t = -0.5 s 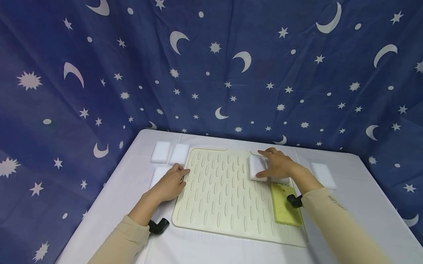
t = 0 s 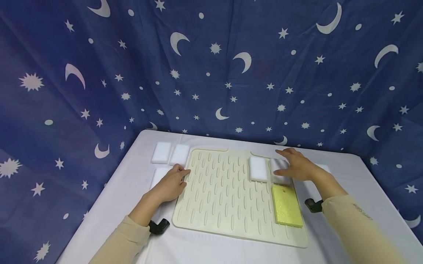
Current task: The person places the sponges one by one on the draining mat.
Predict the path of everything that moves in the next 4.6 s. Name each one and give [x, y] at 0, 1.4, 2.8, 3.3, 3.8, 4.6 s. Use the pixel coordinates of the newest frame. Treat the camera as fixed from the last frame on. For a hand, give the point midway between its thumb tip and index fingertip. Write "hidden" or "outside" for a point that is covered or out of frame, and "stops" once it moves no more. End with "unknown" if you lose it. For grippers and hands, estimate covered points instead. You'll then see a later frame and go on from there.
right hand: [273, 161] [314, 175] stops

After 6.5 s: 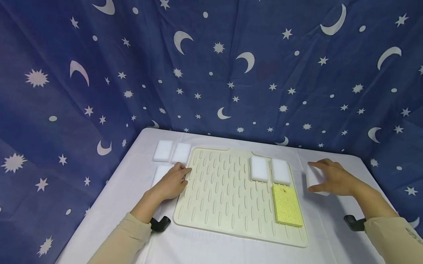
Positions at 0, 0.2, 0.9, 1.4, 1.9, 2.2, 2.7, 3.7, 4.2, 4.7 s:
white sponge: [318, 179] [316, 179] [308, 181] [300, 181] [290, 183] [284, 184] [276, 187] [265, 196] [262, 199] [262, 200]
right hand: [306, 176] [304, 177] [297, 179] [289, 180] [280, 182] [275, 183] [267, 186] [256, 194] [253, 198] [253, 199]

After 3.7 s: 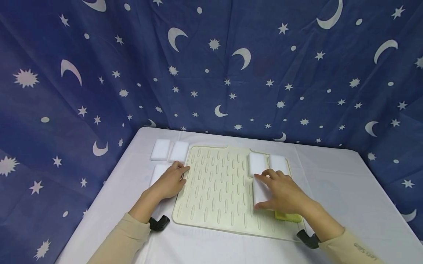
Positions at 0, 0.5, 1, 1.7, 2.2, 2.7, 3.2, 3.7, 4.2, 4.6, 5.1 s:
right hand: [254, 191] [251, 195] [251, 196] [251, 196] [251, 195] [257, 182] [264, 175] [270, 170] [278, 166] [284, 166] [292, 170]

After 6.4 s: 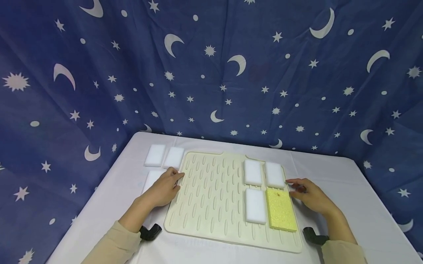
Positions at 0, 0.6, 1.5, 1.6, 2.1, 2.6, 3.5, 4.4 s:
white sponge: [153, 182] [153, 182] [153, 182] [153, 182] [153, 182] [154, 184] [158, 182] [174, 176]
left hand: [181, 179] [182, 178] [170, 176] [168, 177] [164, 180] [163, 185] [167, 181] [183, 176]

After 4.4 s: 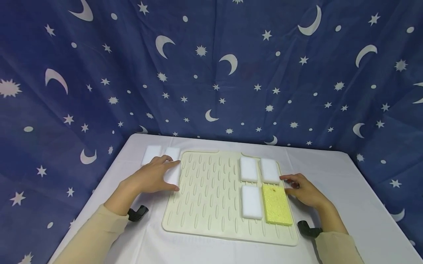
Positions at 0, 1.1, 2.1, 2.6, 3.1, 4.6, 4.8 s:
white sponge: [170, 175] [186, 170] [201, 168] [208, 167] [216, 165] [224, 168] [225, 168]
left hand: [179, 175] [193, 171] [208, 168] [215, 167] [222, 166] [230, 169] [230, 169]

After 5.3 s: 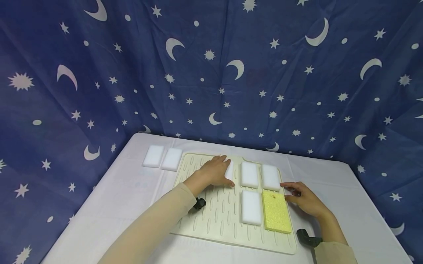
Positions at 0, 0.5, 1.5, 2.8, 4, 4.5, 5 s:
left hand: [231, 172] [229, 171] [206, 167] [182, 159] stops

